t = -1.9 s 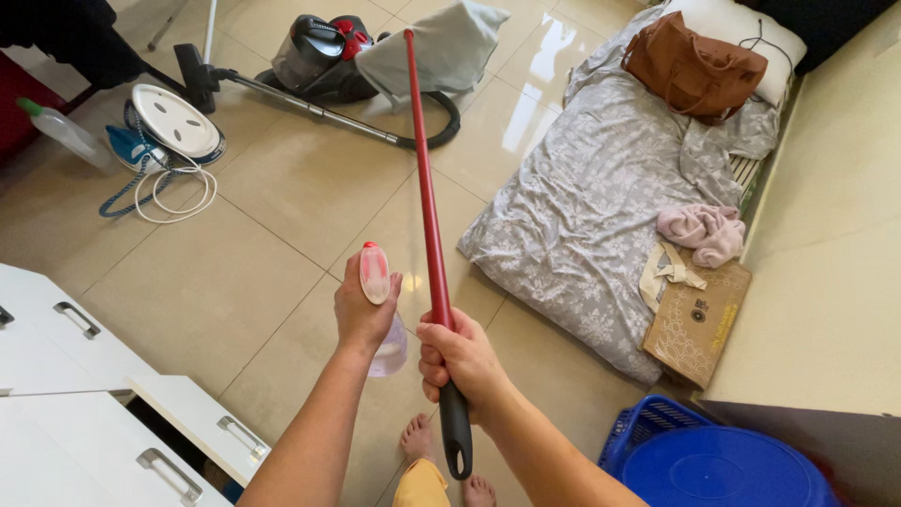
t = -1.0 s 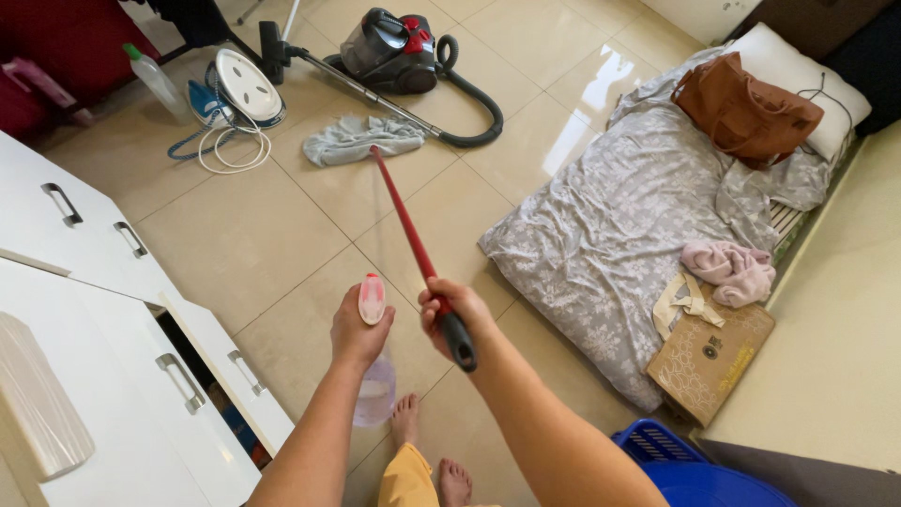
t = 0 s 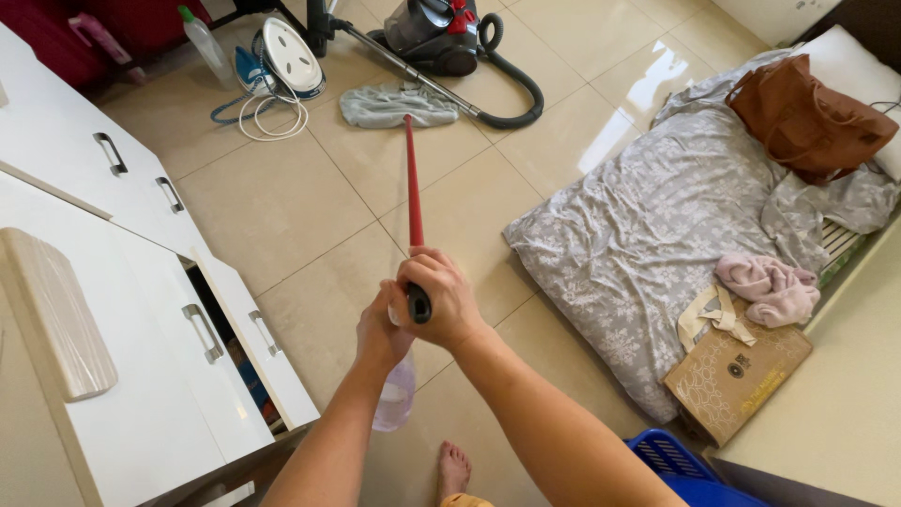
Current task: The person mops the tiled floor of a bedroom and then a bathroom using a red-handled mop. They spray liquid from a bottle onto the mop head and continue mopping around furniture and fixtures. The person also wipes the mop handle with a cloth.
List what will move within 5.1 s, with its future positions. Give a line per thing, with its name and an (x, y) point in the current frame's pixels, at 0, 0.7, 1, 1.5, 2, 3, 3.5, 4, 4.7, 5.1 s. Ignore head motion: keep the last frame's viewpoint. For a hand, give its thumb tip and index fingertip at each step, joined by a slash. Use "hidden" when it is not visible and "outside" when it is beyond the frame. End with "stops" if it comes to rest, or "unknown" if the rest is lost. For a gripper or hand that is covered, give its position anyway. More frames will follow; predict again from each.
red-handled mop with grey cloth head: (414, 204) (431, 225) (423, 263) (428, 210) (429, 247) (432, 455) outside outside outside outside
clear spray bottle with red nozzle: (396, 377) (387, 382) (385, 408) (367, 408) (368, 423) outside outside outside outside outside
left hand: (417, 309)/(404, 299) (410, 324)/(401, 307) (417, 328)/(408, 307) (395, 363)/(376, 332) (396, 363)/(381, 343) (425, 484)/(403, 448) outside outside outside outside
right hand: (392, 288)/(404, 288) (404, 300)/(420, 308) (372, 347)/(401, 361) (394, 293)/(410, 293) (368, 333)/(394, 344) outside outside outside outside outside

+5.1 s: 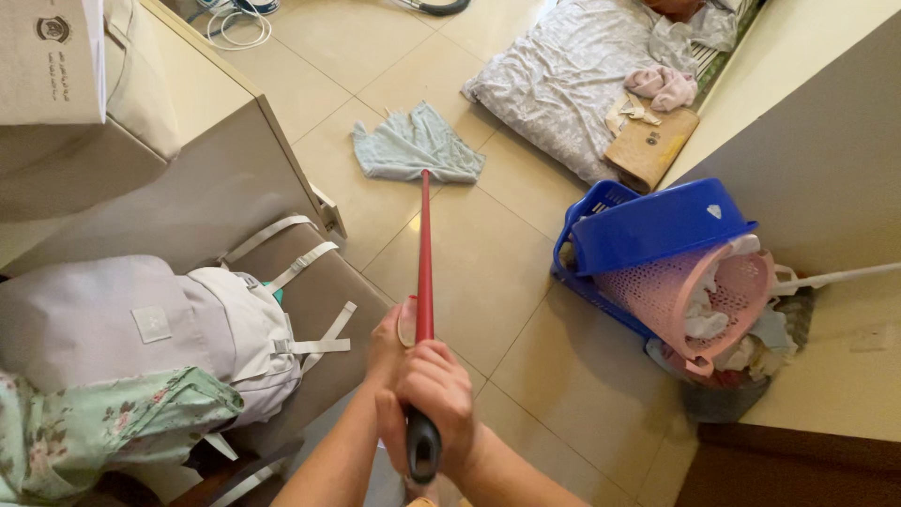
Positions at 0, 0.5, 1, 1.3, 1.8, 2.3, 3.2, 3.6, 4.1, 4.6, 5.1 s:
red-handled mop with grey cloth head: (425, 268) (449, 276) (495, 301) (493, 353) outside (431, 352) (498, 444) (545, 482) (560, 450) outside outside
clear spray bottle with red nozzle: (405, 335) (400, 406) (411, 432) (409, 444) (415, 451) outside (406, 426) (416, 409) (409, 403) (451, 403) (465, 431)
left hand: (423, 320)/(415, 312) (428, 365)/(411, 341) (437, 392)/(417, 360) (436, 403)/(418, 376) (441, 404)/(426, 374) (414, 406)/(425, 400) (439, 397)/(439, 374) (449, 388)/(445, 357) (446, 384)/(442, 349) (483, 382)/(474, 346) (503, 420)/(503, 378)
right hand: (389, 391)/(407, 408) (430, 379)/(442, 388) (453, 392)/(467, 402) (449, 469)/(467, 477) outside (382, 494)/(394, 502) outside outside outside outside outside

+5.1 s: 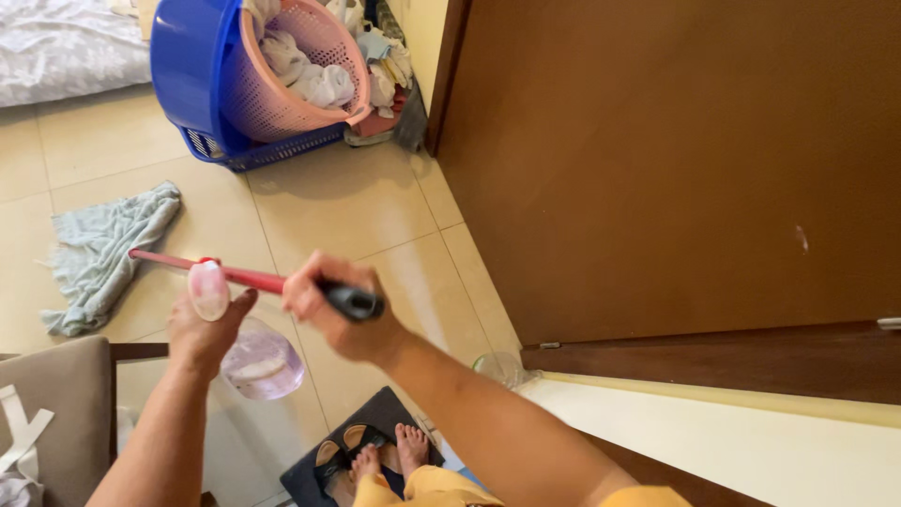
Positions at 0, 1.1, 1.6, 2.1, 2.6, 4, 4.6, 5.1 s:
red-handled mop with grey cloth head: (239, 276) (433, 333) (418, 350) (383, 339) (438, 365) outside outside outside
clear spray bottle with red nozzle: (242, 335) (377, 317) (368, 318) (350, 334) (361, 397) outside outside outside
left hand: (254, 294)/(219, 272) (413, 311)/(406, 265) (405, 315)/(403, 284) (380, 320)/(369, 287) (395, 371)/(380, 327) outside outside outside
right hand: (294, 287)/(296, 298) (398, 462)/(414, 463) (347, 484)/(374, 483) (324, 472)/(340, 482) (416, 452)/(428, 456) outside outside outside

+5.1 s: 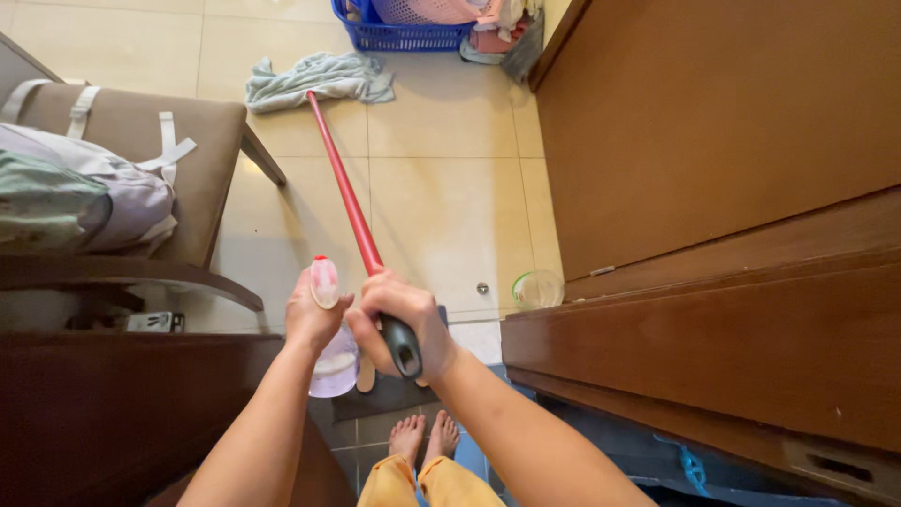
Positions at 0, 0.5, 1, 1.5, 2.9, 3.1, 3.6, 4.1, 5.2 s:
red-handled mop with grey cloth head: (348, 194) (408, 277) outside outside outside outside outside outside outside
clear spray bottle with red nozzle: (331, 332) (380, 348) (458, 456) (397, 478) (308, 487) (302, 491) (305, 504) outside outside
left hand: (350, 296)/(325, 273) (404, 314)/(381, 280) (488, 422)/(472, 372) (426, 437)/(401, 399) (330, 437)/(296, 409) (331, 435)/(294, 412) (327, 440)/(299, 421) (327, 453)/(294, 426) (450, 484)/(415, 454)
right hand: (352, 311)/(365, 316) (424, 428)/(438, 437) outside outside outside outside outside outside outside

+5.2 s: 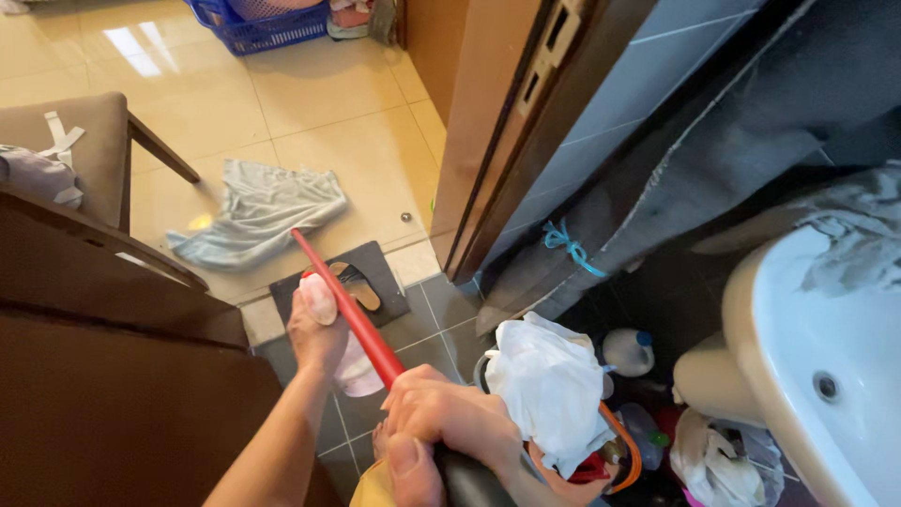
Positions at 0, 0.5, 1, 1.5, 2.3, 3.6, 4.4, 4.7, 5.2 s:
red-handled mop with grey cloth head: (346, 307) (431, 329) (446, 297) (386, 225) (194, 61) outside outside outside outside
clear spray bottle with red nozzle: (342, 345) (378, 340) (373, 344) (344, 354) (224, 239) (172, 94) (138, 90) (132, 87) (141, 107)
left hand: (351, 298)/(318, 286) (397, 311)/(382, 300) (389, 327)/(380, 323) (349, 304)/(329, 298) (230, 201)/(219, 187) (188, 73)/(163, 68) (149, 72)/(129, 66) (130, 66)/(123, 64) (147, 82)/(119, 76)
right hand: (392, 439)/(413, 460) (415, 448)/(431, 461) (416, 423)/(435, 433) (353, 311)/(371, 318) (153, 132)/(186, 146) outside outside/(81, 0) outside (80, 28)/(97, 23)

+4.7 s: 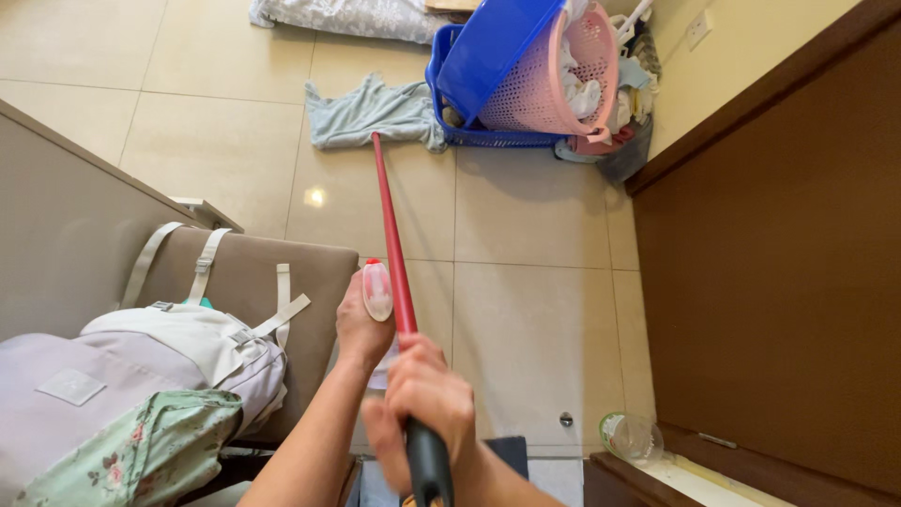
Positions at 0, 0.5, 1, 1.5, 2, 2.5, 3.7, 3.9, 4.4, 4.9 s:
red-handled mop with grey cloth head: (390, 232) (381, 163) (420, 258) outside outside outside outside outside outside outside
clear spray bottle with red nozzle: (379, 313) (381, 351) (403, 396) (442, 438) outside outside outside outside (618, 466) (603, 388)
left hand: (388, 287)/(379, 272) (399, 318)/(370, 290) (416, 351)/(390, 326) (462, 415)/(440, 392) (533, 494)/(502, 452) outside/(552, 506) outside outside/(663, 506) (656, 467)/(670, 428) (641, 420)/(672, 390)
right hand: (372, 402)/(400, 424) (366, 273)/(387, 271) (394, 402)/(419, 389) outside outside outside outside outside outside outside

